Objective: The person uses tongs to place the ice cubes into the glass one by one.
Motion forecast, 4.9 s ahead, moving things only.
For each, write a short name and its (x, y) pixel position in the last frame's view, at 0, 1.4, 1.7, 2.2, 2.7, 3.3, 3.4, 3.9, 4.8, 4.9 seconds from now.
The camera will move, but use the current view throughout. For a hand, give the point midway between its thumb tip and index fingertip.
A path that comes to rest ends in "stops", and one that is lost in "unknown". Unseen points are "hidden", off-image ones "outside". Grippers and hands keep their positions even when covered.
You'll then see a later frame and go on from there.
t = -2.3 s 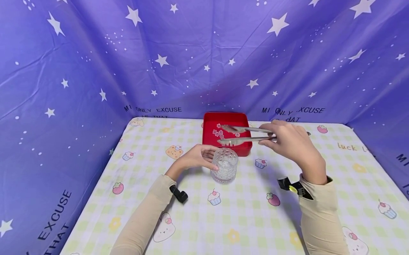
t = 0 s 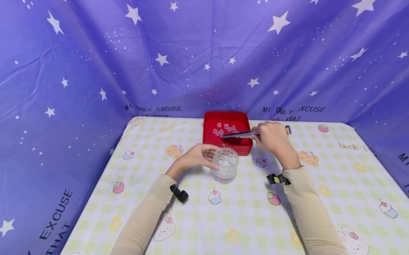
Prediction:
metal tongs: (252, 132) (250, 132) (248, 134) (247, 136) (250, 133) (250, 133) (248, 133) (247, 135) (261, 122) (264, 121)
clear ice cube: hidden hidden hidden hidden hidden hidden hidden (221, 139) (225, 122) (225, 120)
right hand: (258, 134) (258, 134) (255, 135) (253, 136) (257, 134) (257, 134) (255, 135) (254, 135) (269, 122) (271, 121)

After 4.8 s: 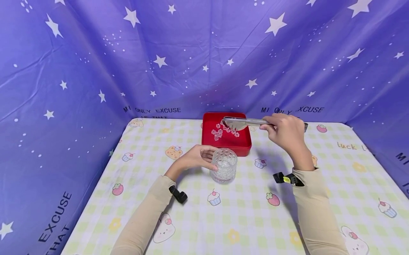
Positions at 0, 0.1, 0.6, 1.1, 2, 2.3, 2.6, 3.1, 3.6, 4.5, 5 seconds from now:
metal tongs: (259, 123) (262, 121) (266, 122) (271, 126) (267, 132) (265, 134) (264, 135) (263, 137) (262, 137) (263, 133) (264, 123)
clear ice cube: (223, 123) (223, 121) (225, 123) (228, 128) (226, 140) (224, 144) (224, 144) (224, 146) hidden hidden hidden
right hand: (267, 122) (269, 122) (275, 123) (281, 127) (277, 134) (274, 135) (274, 136) (272, 137) (270, 137) (272, 133) (272, 123)

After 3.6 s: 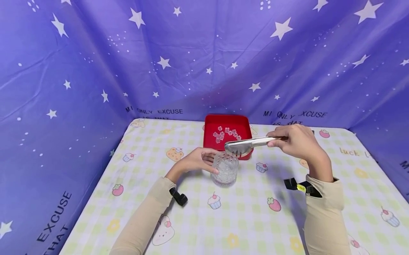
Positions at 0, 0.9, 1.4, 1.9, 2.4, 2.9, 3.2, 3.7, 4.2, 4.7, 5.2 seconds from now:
metal tongs: (265, 141) (266, 137) (267, 126) (264, 129) (256, 132) (252, 135) (251, 135) (249, 136) (253, 133) (261, 125) (267, 121)
clear ice cube: hidden hidden hidden hidden hidden hidden hidden (223, 137) (225, 133) (229, 119) (230, 115)
right hand: (273, 142) (275, 137) (275, 127) (270, 129) (262, 135) (258, 136) (258, 138) (258, 139) (259, 135) (268, 125) (274, 122)

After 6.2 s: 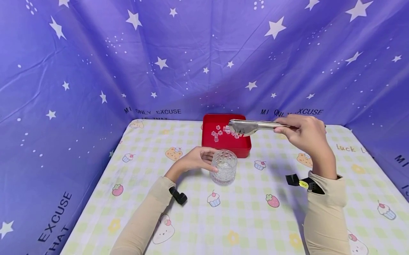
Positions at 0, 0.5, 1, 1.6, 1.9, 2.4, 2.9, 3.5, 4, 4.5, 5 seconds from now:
metal tongs: (272, 126) (271, 131) (268, 135) (264, 140) (261, 142) (258, 143) (259, 128) (260, 119) (255, 121) (249, 127) (244, 132)
clear ice cube: (228, 129) (226, 137) (225, 143) (224, 151) (223, 154) hidden hidden hidden hidden hidden hidden
right hand: (280, 128) (279, 131) (277, 135) (273, 141) (270, 143) (266, 145) (266, 131) (268, 118) (262, 118) (255, 123) (249, 130)

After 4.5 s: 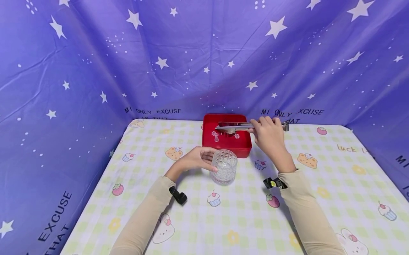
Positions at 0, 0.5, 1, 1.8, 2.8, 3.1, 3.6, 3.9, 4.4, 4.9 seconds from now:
metal tongs: (250, 127) (244, 132) (243, 134) (248, 130) (265, 124) (271, 122) (278, 122) (278, 123) (277, 125) (273, 126)
clear ice cube: (217, 140) (217, 140) (217, 140) (219, 136) (228, 128) (231, 125) (234, 126) (235, 128) (230, 137) (230, 137)
right hand: (256, 123) (250, 130) (248, 131) (255, 127) (272, 120) (279, 119) (286, 119) (288, 120) (286, 124) (281, 124)

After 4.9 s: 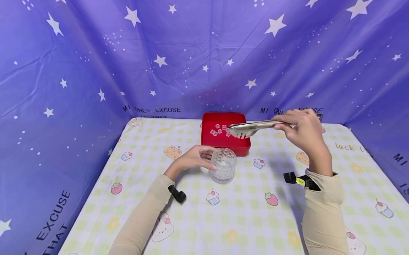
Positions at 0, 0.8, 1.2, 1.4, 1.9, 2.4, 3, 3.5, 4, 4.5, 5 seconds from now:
metal tongs: (272, 125) (260, 125) (257, 126) (256, 127) (254, 128) (252, 129) (252, 130) (256, 127) (267, 119) (270, 116) (275, 115)
clear ice cube: (229, 135) (229, 135) (229, 135) (229, 135) (229, 135) (229, 135) (226, 134) (226, 129) (231, 119) (231, 114) (232, 115)
right hand: (280, 123) (267, 121) (264, 124) (264, 126) (261, 127) (260, 128) (260, 129) (263, 123) (274, 117) (278, 113) (283, 114)

